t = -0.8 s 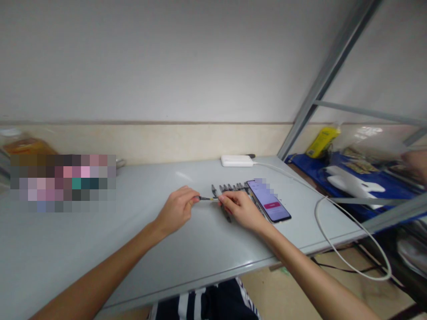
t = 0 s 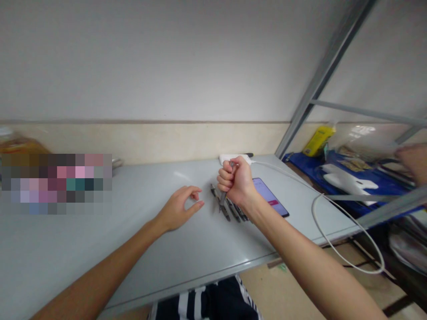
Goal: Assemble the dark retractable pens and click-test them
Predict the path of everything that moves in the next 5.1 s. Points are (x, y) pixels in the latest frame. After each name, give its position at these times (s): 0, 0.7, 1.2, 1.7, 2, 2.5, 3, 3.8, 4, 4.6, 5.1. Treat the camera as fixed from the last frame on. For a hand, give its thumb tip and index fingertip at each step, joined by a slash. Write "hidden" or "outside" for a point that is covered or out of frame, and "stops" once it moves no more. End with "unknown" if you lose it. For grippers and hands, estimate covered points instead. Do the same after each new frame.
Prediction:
dark retractable pen: (226, 188) (231, 176) (234, 176) (233, 173) (218, 186) (212, 203) (218, 207) hidden hidden hidden hidden
bunch of dark retractable pens: (232, 205) (232, 205) (232, 205) (232, 205) (232, 205) (232, 205) (233, 199) (229, 195) (226, 195) (215, 186) (200, 177)
left hand: (202, 202)/(202, 193) (202, 202)/(202, 197) (202, 203)/(202, 199) (202, 202)/(202, 200) (202, 202)/(202, 199) (202, 203)/(203, 201) (212, 221)/(219, 210) (208, 214)/(212, 208) (205, 208)/(210, 204) (192, 187)/(192, 182) (210, 198)/(211, 180)
right hand: (230, 156)/(234, 169) (241, 146)/(241, 161) (241, 148)/(244, 161) (249, 141)/(242, 160) (215, 167)/(214, 166) (215, 191)/(216, 188) (216, 200)/(228, 184) (218, 204)/(227, 182) (220, 204)/(224, 182) (208, 191)/(207, 174) (191, 185)/(192, 165)

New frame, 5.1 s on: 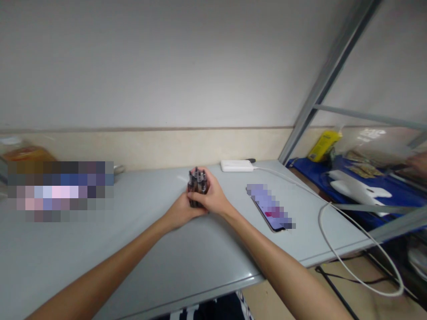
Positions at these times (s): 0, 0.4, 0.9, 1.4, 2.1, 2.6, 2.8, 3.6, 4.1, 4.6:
bunch of dark retractable pens: (197, 188) (208, 182) (203, 187) (206, 190) (208, 192) (205, 204) (201, 210) (144, 203) (143, 207) (140, 210)
left hand: (210, 208)/(212, 188) (216, 202)/(216, 185) (214, 203)/(213, 183) (214, 206)/(216, 187) (216, 208)/(217, 194) (215, 211)/(216, 203) (213, 212)/(216, 194) (157, 201)/(147, 204) (160, 204)/(143, 192) (158, 200)/(154, 185)
right hand: (190, 194)/(192, 173) (194, 191)/(204, 165) (188, 202)/(199, 166) (192, 200)/(204, 174) (193, 196)/(202, 183) (203, 178)/(208, 185) (203, 177)/(205, 185) (195, 193)/(201, 180) (193, 199)/(196, 185) (168, 219)/(156, 207)

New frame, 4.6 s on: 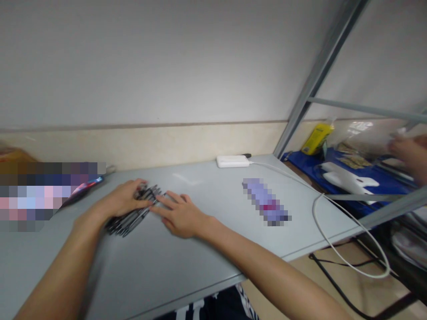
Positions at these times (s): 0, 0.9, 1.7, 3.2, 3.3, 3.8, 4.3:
dark retractable pen: (147, 212) (187, 200) (213, 199) (208, 186) (205, 188) stops
left hand: (152, 200)/(148, 184) (157, 195)/(157, 182) (199, 201)/(194, 206) (190, 192)/(189, 191) (190, 191)/(189, 192) (183, 186)/(181, 198) (183, 186)/(181, 198)
right hand: (163, 219)/(151, 207) (194, 199)/(194, 201) (221, 197)/(231, 211) (220, 187)/(220, 182) (221, 185)/(220, 183) (219, 185)/(217, 192) (215, 195)/(215, 187)

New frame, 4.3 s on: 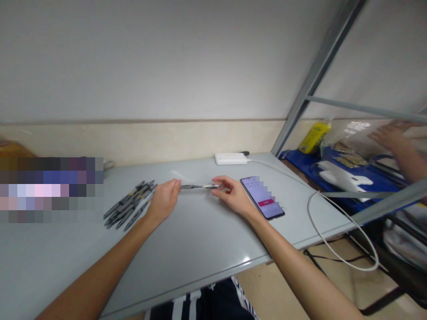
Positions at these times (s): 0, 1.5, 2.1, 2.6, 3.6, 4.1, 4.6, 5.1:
left hand: (180, 182)/(178, 194) (175, 178)/(167, 189) (174, 177)/(166, 189) (175, 178)/(168, 190) (179, 180)/(172, 193) (183, 182)/(179, 196) (189, 184)/(186, 187) (189, 183)/(185, 186)
right hand: (212, 191)/(212, 183) (224, 180)/(225, 174) (225, 180)/(227, 176) (224, 180)/(226, 176) (223, 182)/(224, 179) (217, 188)/(220, 184) (222, 180)/(220, 182) (220, 183)/(219, 186)

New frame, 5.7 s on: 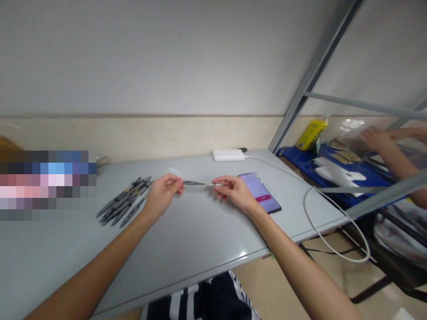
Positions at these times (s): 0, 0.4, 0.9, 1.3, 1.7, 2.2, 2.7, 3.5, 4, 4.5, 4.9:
dark retractable pen: (202, 184) (202, 182) (202, 186) (202, 188) (202, 187) (203, 188) (213, 180) (228, 163) (231, 162) (234, 163) (236, 168)
left hand: (186, 180)/(182, 183) (185, 180)/(181, 183) (189, 185)/(187, 185) (191, 190)/(192, 197) (188, 186)/(192, 185) (192, 188)/(194, 187) (203, 193)/(205, 190) (198, 191)/(198, 196) stops
right hand: (214, 185)/(213, 184) (214, 184)/(212, 177) (214, 186)/(212, 189) (212, 188)/(206, 184) (211, 190)/(205, 186) (212, 188)/(211, 196) (216, 177)/(217, 178) (235, 130)/(236, 150) (236, 131)/(238, 147) (237, 134)/(241, 150) (240, 137)/(241, 153)

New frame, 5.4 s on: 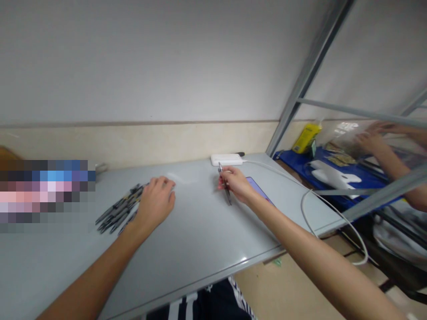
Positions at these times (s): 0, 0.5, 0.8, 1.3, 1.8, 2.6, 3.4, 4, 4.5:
dark retractable pen: (225, 183) (228, 191) (233, 188) (233, 190) (241, 192) stops
dark retractable pen: hidden hidden hidden (160, 210) (161, 213) (199, 201) (204, 188) (201, 196) (208, 207)
left hand: (173, 193)/(175, 188) (157, 193)/(155, 193) (157, 193)/(157, 193) (168, 194)/(168, 192) (169, 195)/(171, 190) (197, 203)/(201, 200) (187, 186)/(186, 185) (190, 195)/(185, 193) (198, 209)/(191, 211)
right hand: (220, 173)/(220, 171) (226, 188)/(227, 189) (231, 187)/(231, 184) (234, 189)/(235, 192) (239, 188)/(240, 190) (201, 204)/(206, 210) (218, 182)/(216, 193) (212, 194)/(211, 199) (212, 204)/(215, 219)

